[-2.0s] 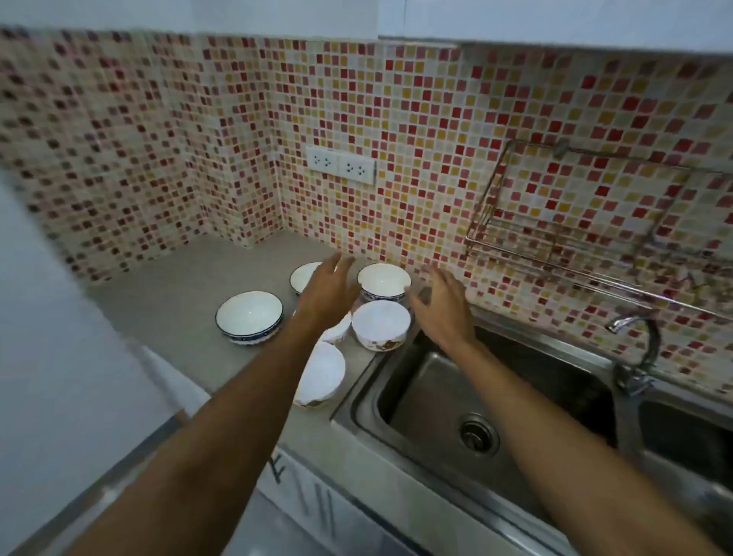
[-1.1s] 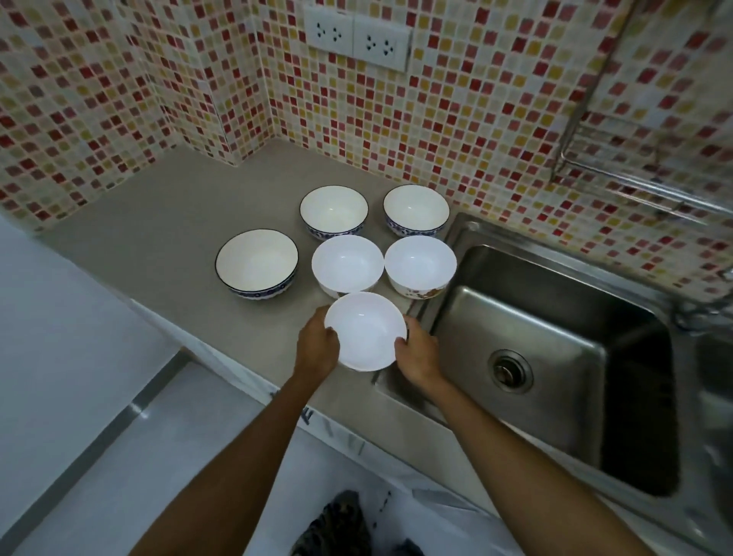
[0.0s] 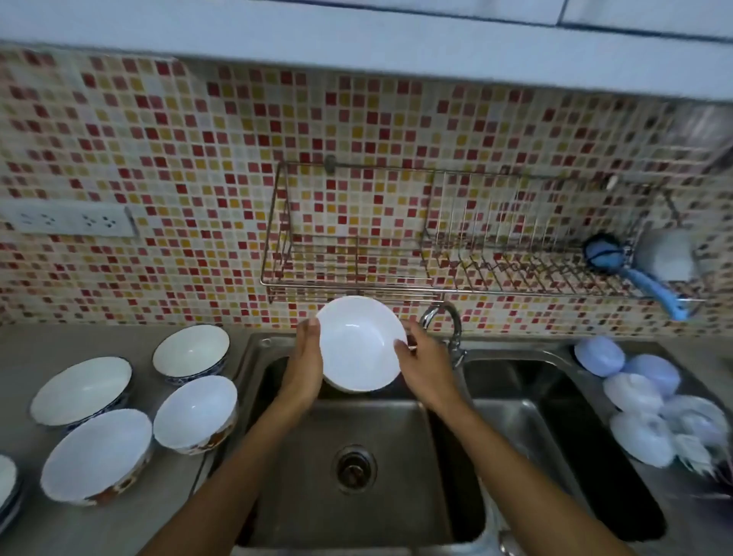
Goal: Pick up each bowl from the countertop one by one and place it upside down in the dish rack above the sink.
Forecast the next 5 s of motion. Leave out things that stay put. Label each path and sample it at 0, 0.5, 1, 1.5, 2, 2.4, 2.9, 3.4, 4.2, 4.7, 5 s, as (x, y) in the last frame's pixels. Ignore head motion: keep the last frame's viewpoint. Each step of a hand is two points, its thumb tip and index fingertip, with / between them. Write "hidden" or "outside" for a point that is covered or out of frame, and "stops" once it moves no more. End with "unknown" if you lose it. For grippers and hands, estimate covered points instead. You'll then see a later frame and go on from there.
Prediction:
white bowl with cartoon print: (360, 343) (388, 225) (404, 259) (402, 262) (396, 259) stops
white bowl with bear print: (196, 414) (196, 414) (196, 414) (196, 414) (196, 414) (196, 414) (196, 414) (217, 409) (318, 393) (331, 314) (323, 266)
left hand: (314, 315)/(317, 312) (385, 209)/(365, 183) (398, 285)/(407, 231) (407, 270)/(405, 241) (390, 285)/(382, 257) (259, 381)/(243, 345) (181, 406)/(162, 383) (187, 394)/(190, 383) (288, 355)/(303, 364) (287, 279)/(300, 288) (283, 238)/(291, 237)
right hand: (396, 338)/(394, 319) (439, 265)/(441, 251) (441, 286)/(450, 266) (445, 279)/(450, 264) (432, 280)/(442, 262) (309, 386)/(334, 347) (205, 408)/(246, 376) (253, 412)/(261, 398) (346, 400)/(356, 393) (387, 293)/(379, 308) (393, 275)/(398, 260)

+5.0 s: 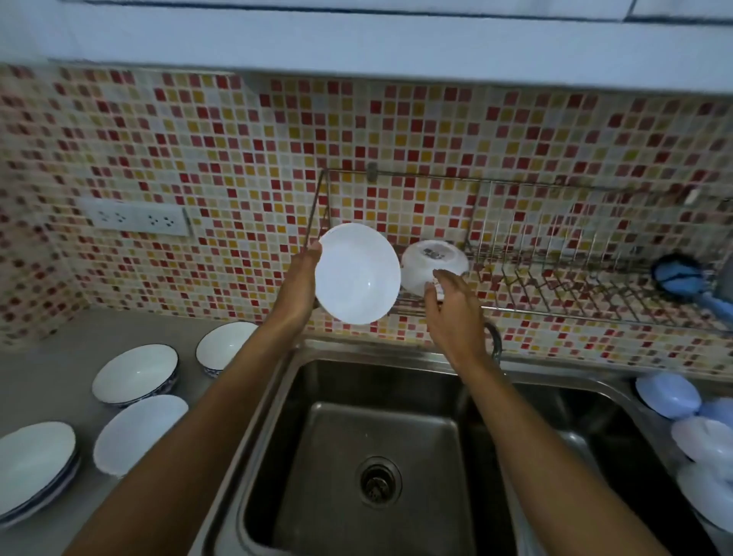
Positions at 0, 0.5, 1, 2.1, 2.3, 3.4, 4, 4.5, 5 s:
white bowl with bear print: (356, 273) (367, 240) (371, 266) (353, 265) stops
white bowl with colorful print: (137, 433) (137, 433) (137, 433) (137, 433) (137, 433) (183, 439) (330, 417) (414, 355) (422, 238)
left hand: (318, 243)/(327, 243) (377, 251)/(353, 218) (381, 294)/(382, 249) (346, 323)/(335, 285) (257, 357)/(242, 326) (139, 438)/(157, 415) (306, 384)/(313, 392) (374, 323)/(389, 328) (386, 208)/(390, 213)
right hand: (428, 286)/(434, 271) (421, 305)/(429, 289) (422, 307)/(431, 287) (408, 315)/(431, 285) (340, 372)/(365, 337) (213, 441)/(228, 432) (363, 434)/(369, 426) (461, 351)/(448, 355) (487, 281)/(497, 269)

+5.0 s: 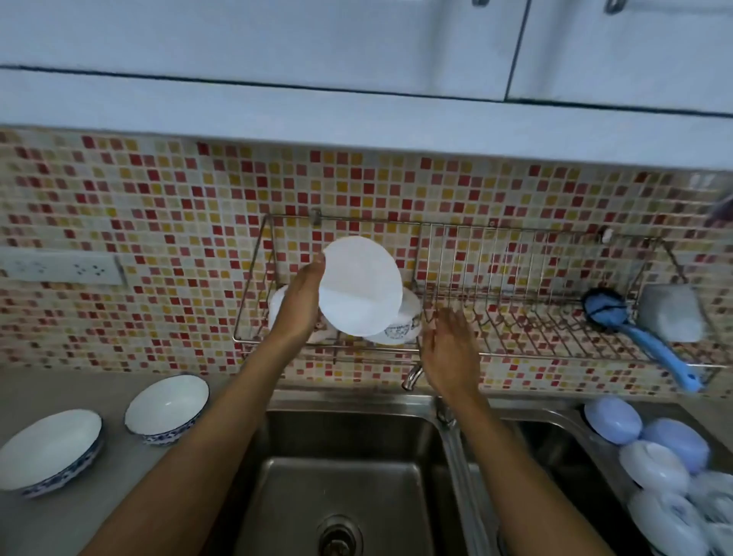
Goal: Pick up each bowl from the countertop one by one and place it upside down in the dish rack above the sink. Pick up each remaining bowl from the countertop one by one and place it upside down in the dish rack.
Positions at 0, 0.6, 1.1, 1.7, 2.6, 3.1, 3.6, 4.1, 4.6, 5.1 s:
white bowl with colorful print: (360, 285) (401, 282) (388, 302) (385, 309) stops
bowl with dark blue bands: outside outside outside outside outside outside outside outside (175, 462) (256, 405)
left hand: (321, 258)/(328, 260) (408, 310)/(401, 261) (393, 335)/(397, 283) (393, 332)/(403, 300) (306, 406)/(297, 365) outside outside outside (108, 432)/(148, 433) (189, 385)/(220, 376)
right hand: (429, 324)/(439, 310) (429, 327)/(442, 314) (427, 330)/(441, 316) (429, 329)/(441, 312) (345, 420)/(368, 387) outside/(53, 497) outside (20, 550)/(24, 529) (213, 473)/(213, 456) (297, 403)/(291, 398)

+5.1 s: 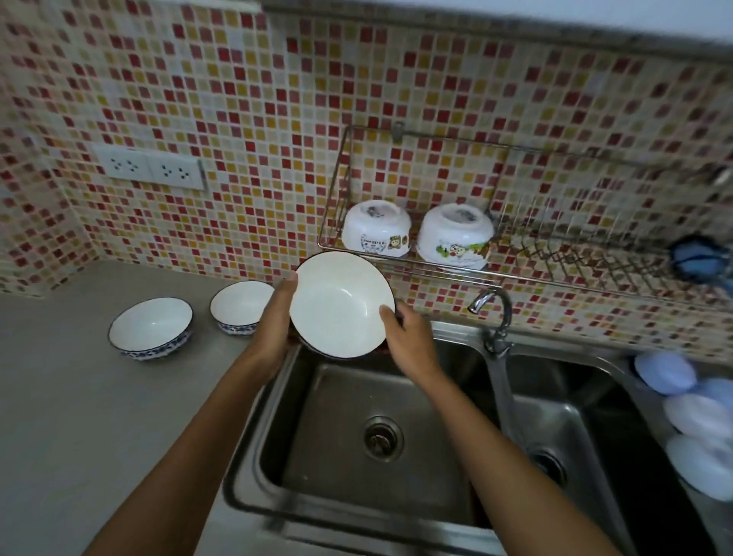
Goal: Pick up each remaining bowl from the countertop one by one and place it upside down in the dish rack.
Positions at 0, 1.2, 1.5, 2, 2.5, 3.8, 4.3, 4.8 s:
bowl with dark blue bands: (341, 305) (392, 204) (386, 219) (381, 226) (373, 225) stops
blue floral bowl: (242, 307) (242, 307) (242, 307) (242, 307) (242, 307) (252, 310) (276, 331) (359, 344)
left hand: (291, 275)/(312, 274) (398, 241)/(412, 194) (394, 251)/(402, 205) (389, 252)/(404, 215) (382, 240)/(376, 208) (230, 318)/(217, 291) (242, 329)/(248, 319) (318, 312)/(341, 321)
right hand: (381, 306)/(373, 303) (441, 242)/(467, 224) (440, 245)/(467, 224) (441, 246)/(468, 223) (440, 245)/(468, 222) (265, 320)/(279, 314) (298, 348)/(304, 339) (388, 365)/(390, 359)

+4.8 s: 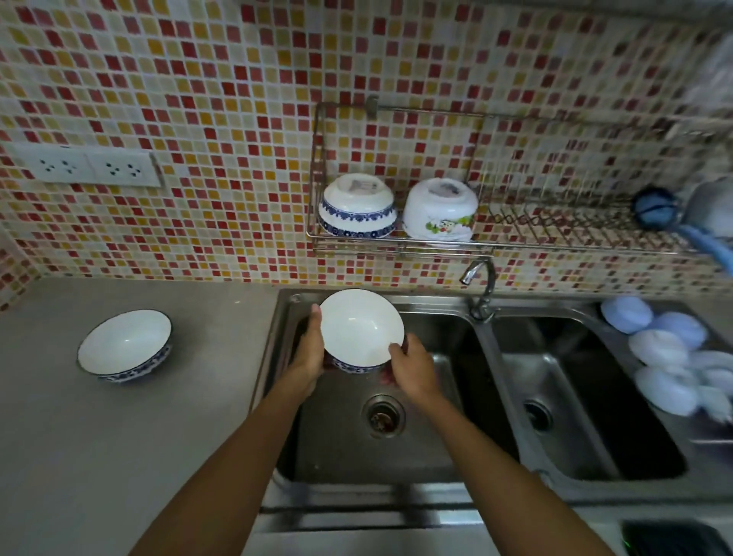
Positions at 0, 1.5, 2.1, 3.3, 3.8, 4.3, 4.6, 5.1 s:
blue floral bowl: (361, 330) (474, 170) (455, 202) (441, 210) stops
blue floral bowl: (125, 345) (125, 345) (125, 345) (125, 345) (125, 345) (125, 345) (135, 345) (208, 339)
left hand: (318, 304)/(340, 310) (483, 193)/(470, 146) (469, 235)/(467, 178) (414, 250)/(408, 219) (228, 285)/(216, 254) (79, 351)/(57, 352) (94, 361)/(95, 355) (173, 329)/(177, 334)
right hand: (394, 346)/(394, 340) (491, 227)/(505, 208) (492, 228)/(507, 205) (489, 249)/(505, 226) (281, 311)/(292, 281) (132, 343)/(183, 327) (154, 357)/(165, 353) (232, 362)/(231, 356)

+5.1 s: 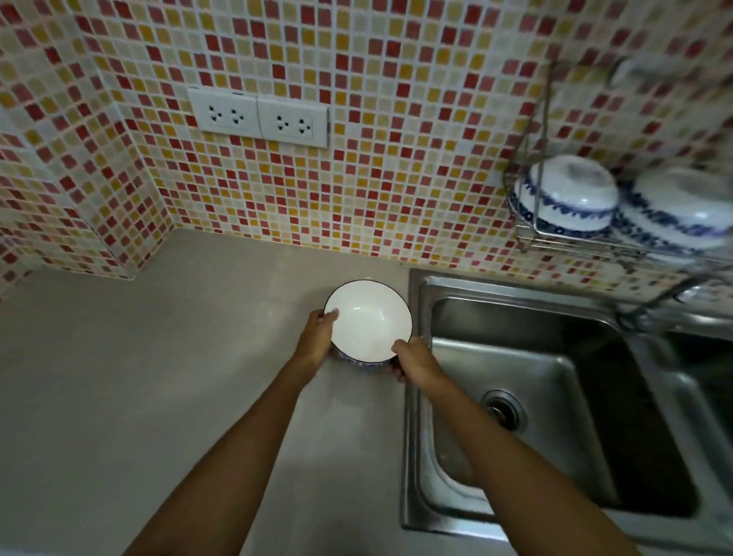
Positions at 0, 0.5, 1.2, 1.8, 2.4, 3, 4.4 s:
blue floral bowl: (368, 322) (496, 347) (637, 249) (684, 97) (596, 179) (594, 189) (689, 214)
left hand: (341, 310)/(335, 312) (467, 320)/(473, 323) (638, 210)/(606, 209) outside/(728, 57) (607, 226)/(634, 167) (608, 235)/(618, 164) (652, 312)/(624, 258)
right hand: (396, 351)/(389, 343) (531, 373)/(520, 369) outside (725, 244)/outside (718, 245)/outside (718, 246)/outside outside/(731, 306)

